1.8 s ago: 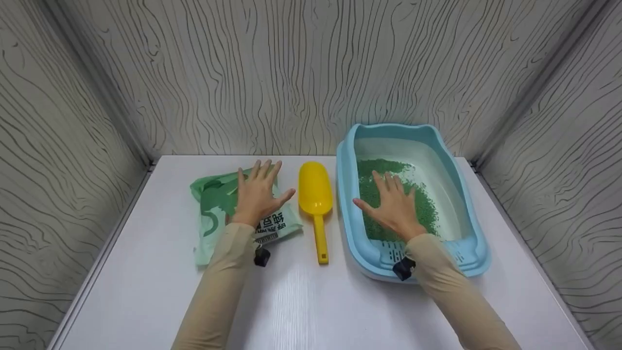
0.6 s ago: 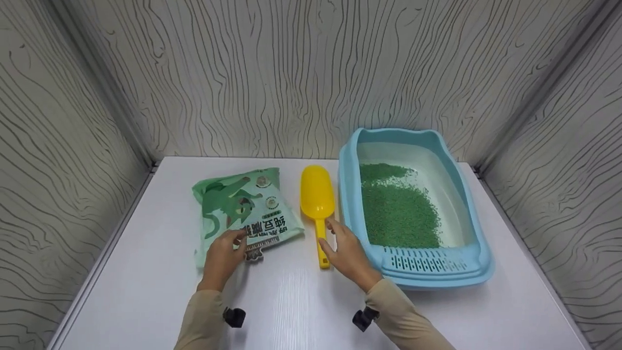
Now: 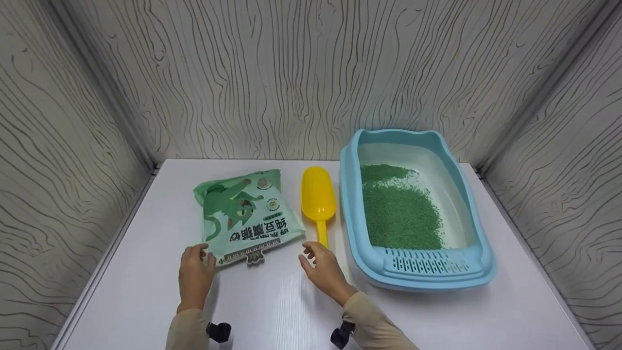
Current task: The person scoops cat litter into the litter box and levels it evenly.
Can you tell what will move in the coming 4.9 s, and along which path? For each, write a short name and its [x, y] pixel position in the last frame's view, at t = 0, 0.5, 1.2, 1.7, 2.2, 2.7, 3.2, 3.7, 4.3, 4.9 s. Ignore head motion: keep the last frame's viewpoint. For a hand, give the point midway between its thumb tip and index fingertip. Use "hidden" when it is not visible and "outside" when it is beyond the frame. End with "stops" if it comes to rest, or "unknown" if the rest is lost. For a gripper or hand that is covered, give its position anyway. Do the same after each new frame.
metal bag clip: [253, 253] [253, 253] [253, 253] [253, 253] [253, 253] [253, 251] [253, 251] [253, 252] [258, 260] [263, 266]
left hand: [217, 259] [212, 271] stops
right hand: [308, 259] [304, 266] [294, 271] [283, 271] [275, 270] [267, 266] [265, 266] [266, 267] [270, 275] [276, 279]

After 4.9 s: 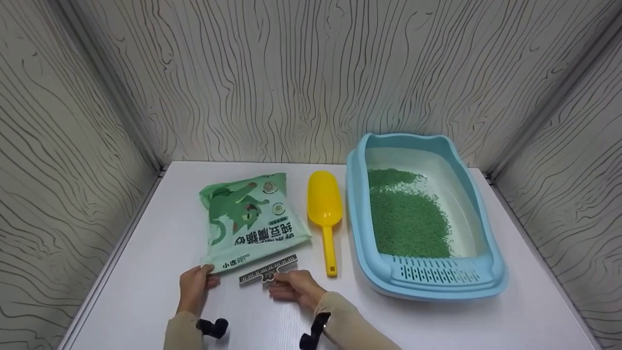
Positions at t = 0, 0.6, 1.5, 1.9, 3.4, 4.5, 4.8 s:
metal bag clip: [268, 271] [275, 282] [279, 291] stops
left hand: [221, 275] [222, 276] [222, 275] [221, 275] [224, 273] [223, 263] [239, 255]
right hand: [281, 285] [287, 295] [290, 307] [291, 308] [298, 293] [298, 269] [298, 268]

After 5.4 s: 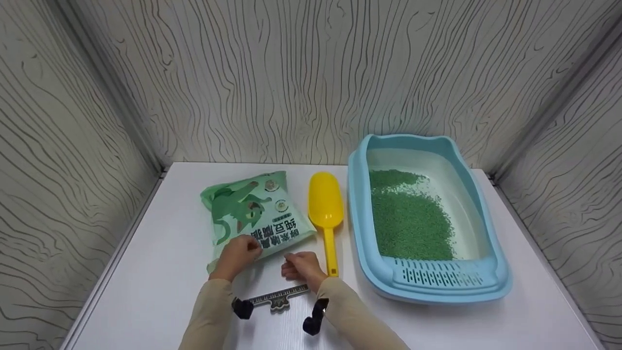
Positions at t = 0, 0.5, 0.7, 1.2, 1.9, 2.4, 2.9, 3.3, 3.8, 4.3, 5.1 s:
left hand: [268, 259] [275, 267] [275, 268] [272, 270] [271, 269] [268, 261] [266, 245] [268, 234] [272, 230] stops

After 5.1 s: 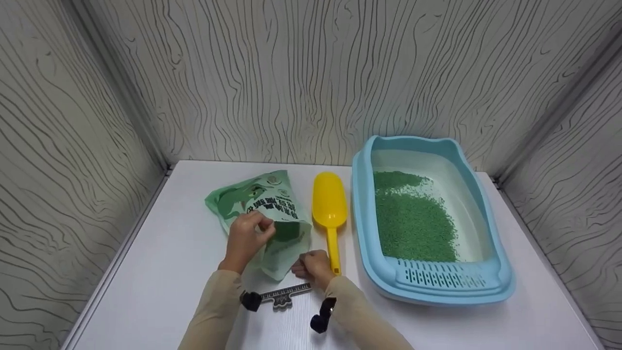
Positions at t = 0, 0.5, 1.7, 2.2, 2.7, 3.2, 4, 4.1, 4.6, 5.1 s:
yellow plastic scoop: [329, 213] [329, 213] [330, 213] [328, 211] [328, 209] [326, 205] [326, 206] [325, 207] [332, 212] [340, 221]
left hand: [278, 233] [278, 233] [278, 234] [279, 233] [279, 235] [276, 239] [240, 249] [239, 252] [246, 254] [249, 242]
right hand: [308, 267] [314, 264] [340, 256] [341, 254] [340, 251] [338, 250] [341, 251] [341, 252] [353, 260] [368, 270]

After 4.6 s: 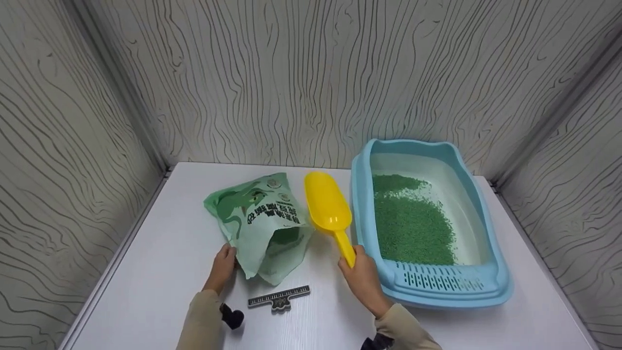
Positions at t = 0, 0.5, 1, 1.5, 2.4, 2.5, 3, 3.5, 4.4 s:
yellow plastic scoop: [331, 215] [339, 225] [344, 244] [345, 254] [328, 260] [327, 261] [325, 262] [321, 260] [317, 256]
left hand: [245, 256] [248, 245] [256, 248] [255, 251] [254, 250] [253, 250] [252, 251] stops
right hand: [352, 263] [367, 273] [379, 288] [383, 296] [362, 297] [361, 296] [357, 293] [351, 290] [344, 282]

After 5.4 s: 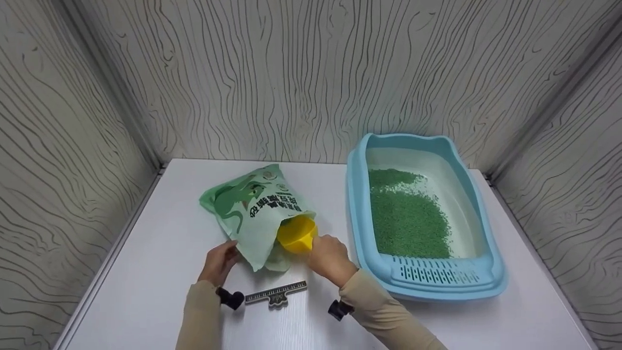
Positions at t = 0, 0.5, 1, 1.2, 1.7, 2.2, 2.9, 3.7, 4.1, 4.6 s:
yellow plastic scoop: [300, 236] [296, 232] [296, 231] [298, 231] [298, 232] [297, 232] [295, 234] [300, 235] [305, 240] [316, 242]
right hand: [321, 262] [317, 262] [318, 264] [323, 269] [322, 268] [322, 266] [321, 269] [334, 266] [344, 268] [356, 267]

